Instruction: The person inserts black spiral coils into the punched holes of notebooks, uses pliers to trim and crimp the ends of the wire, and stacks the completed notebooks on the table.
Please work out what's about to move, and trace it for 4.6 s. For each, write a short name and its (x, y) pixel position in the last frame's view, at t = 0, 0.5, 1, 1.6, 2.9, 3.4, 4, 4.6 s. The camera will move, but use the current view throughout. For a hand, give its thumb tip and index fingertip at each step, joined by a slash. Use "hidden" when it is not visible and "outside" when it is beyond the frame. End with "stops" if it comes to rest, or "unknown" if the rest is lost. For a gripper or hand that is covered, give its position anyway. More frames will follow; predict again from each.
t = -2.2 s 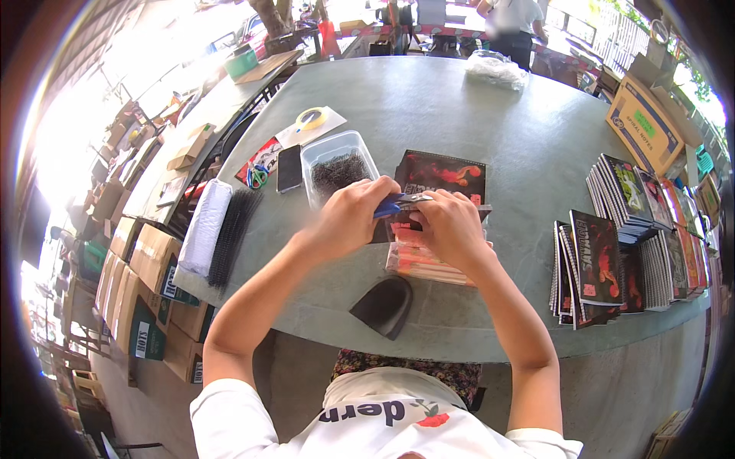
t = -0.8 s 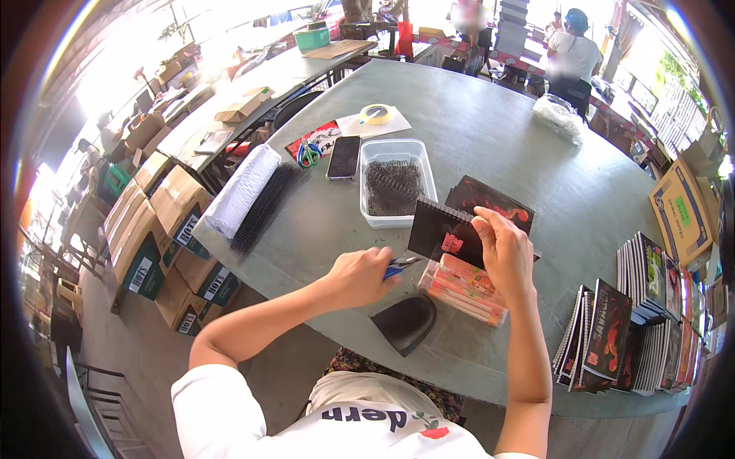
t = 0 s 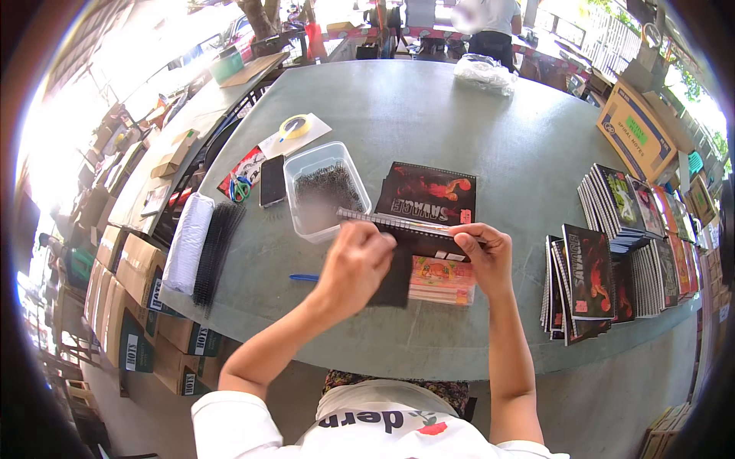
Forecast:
blue-handled pliers: (308, 279) (308, 279) (308, 279) (308, 279) (308, 279) (323, 293) (333, 235) (332, 241)
black rounded rubber pad: (393, 275) (413, 277) (435, 271) (451, 246) (430, 349) stops
black and red spiral-bound notebook: (427, 238) (432, 241) (446, 239) (475, 249) (427, 247) (420, 237) stops
left hand: (373, 243)/(376, 233) (396, 253)/(403, 247) (419, 248)/(430, 238) (452, 255)/(458, 250) (474, 264)/(482, 255) (322, 310)/(334, 274) (352, 250)/(358, 241) (360, 258)/(361, 243)
right hand: (453, 240)/(449, 235) (451, 247)/(447, 242) (458, 246)/(452, 236) (487, 239)/(462, 217) (484, 265)/(482, 253) (475, 232)/(484, 197) (365, 219)/(352, 210) (367, 218)/(367, 202)

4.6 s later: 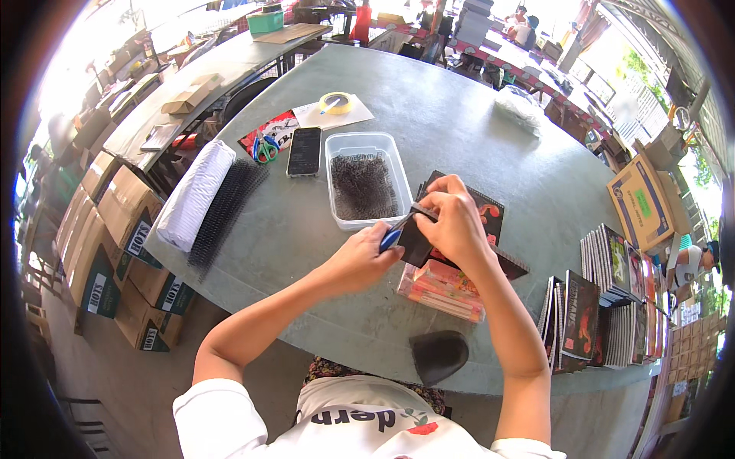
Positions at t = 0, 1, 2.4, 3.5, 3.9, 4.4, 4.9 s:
blue-handled pliers: (393, 235) (362, 303) (383, 252) stops
black and red spiral-bound notebook: (459, 250) (585, 320) stops
bunch of unbound black and red notebooks: (480, 211) (480, 211) (463, 217) (480, 222) (483, 228) stops
left hand: (400, 256)/(396, 241) (337, 303)/(323, 280) (431, 231)/(424, 212) (443, 217)/(430, 197) (448, 231)/(443, 212) (293, 186)/(298, 177) (300, 191)/(305, 177)
right hand: (419, 219)/(421, 204) (571, 320)/(565, 319) (472, 239)/(482, 246) (495, 247)/(490, 248) (496, 252)/(492, 250) (501, 254)/(498, 251) (502, 256)/(499, 252)

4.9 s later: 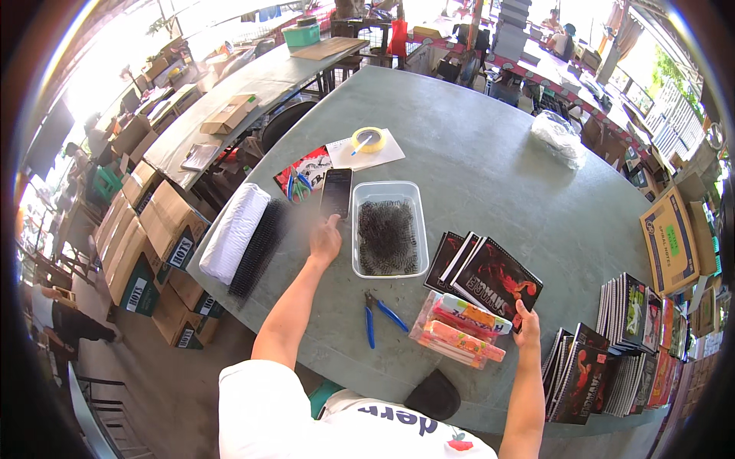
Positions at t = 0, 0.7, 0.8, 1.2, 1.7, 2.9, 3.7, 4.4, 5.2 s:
left hand: (331, 228)/(335, 215) (327, 222)/(331, 203) (350, 216)/(354, 199) (465, 279)/(464, 261) (341, 210)/(342, 203) (319, 231)/(318, 210) (305, 213)/(298, 202) (321, 199)/(317, 188) (306, 193)/(310, 182)

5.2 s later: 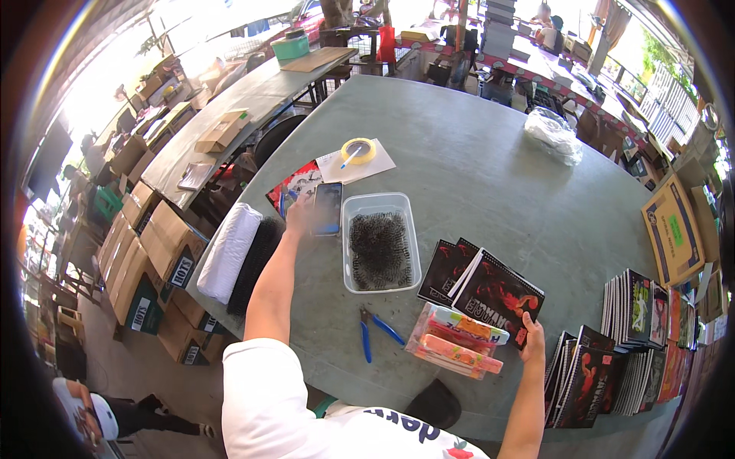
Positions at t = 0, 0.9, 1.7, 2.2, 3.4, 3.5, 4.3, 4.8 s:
bunch of unbound black and red notebooks: (497, 295) (510, 294) (471, 311) (476, 333) (468, 328) (464, 329) (472, 342) (473, 340)
left hand: (299, 209)/(302, 198) (475, 249)/(475, 239) (425, 321)/(431, 286) (431, 334)/(424, 292) (255, 293)/(246, 291) (255, 285)/(248, 284) (314, 215)/(321, 205) (284, 298)/(275, 292)
right hand: (525, 312)/(518, 309) (531, 306)/(531, 299) (502, 343)/(514, 322) (521, 339)/(533, 322) (503, 317)/(514, 308) (480, 319)/(498, 302) (443, 367)/(434, 357) (439, 361)/(433, 348)

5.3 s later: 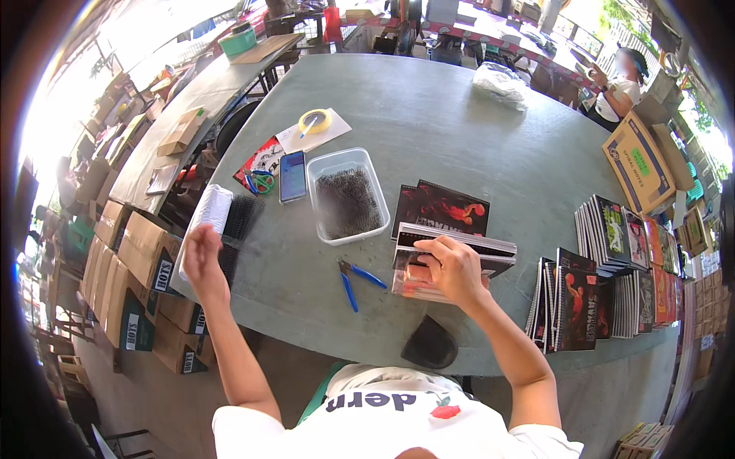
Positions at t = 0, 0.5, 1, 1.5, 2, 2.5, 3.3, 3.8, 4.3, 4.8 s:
black spiral coil: (304, 289) (323, 307) (371, 273) (366, 296) (362, 267) (362, 257) (339, 295) (356, 262) (356, 253) (358, 252)
left hand: (216, 231)/(217, 227) (386, 277)/(376, 229) (384, 252)/(382, 248) (379, 244)/(385, 262) (385, 254)/(385, 254) (384, 244)/(379, 246) (379, 257)/(377, 264) (375, 263)/(374, 253) (377, 254)/(374, 243) (383, 251)/(377, 238)
right hand: (421, 258)/(420, 244) (402, 257)/(410, 251) (402, 247)/(400, 240) (401, 254)/(398, 246) (400, 250)/(399, 240) (401, 256)/(397, 247) (401, 264)/(397, 252) (401, 261)/(401, 252) (397, 253)/(402, 245) (404, 257)/(401, 246)

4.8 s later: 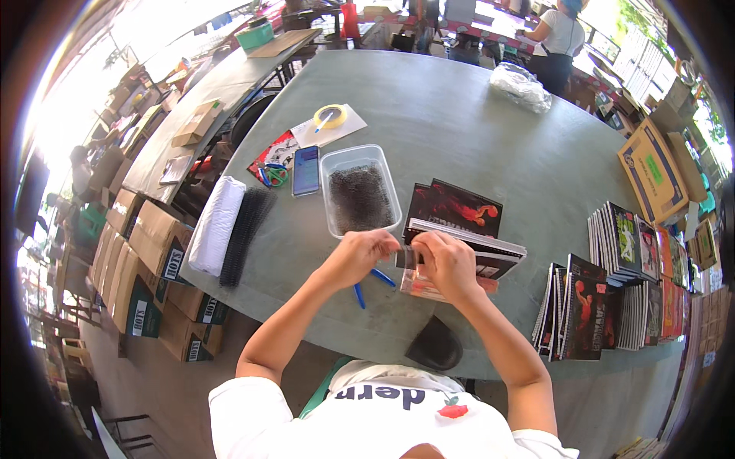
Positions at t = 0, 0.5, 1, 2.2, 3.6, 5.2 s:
black spiral coil: (370, 249) (369, 260) (352, 264) (351, 258) (357, 250) hidden
left hand: (394, 248)/(389, 236) (292, 198)/(295, 190) (292, 199)/(298, 187) (289, 192)/(295, 185) (292, 193)/(299, 185) (291, 193)/(300, 182)

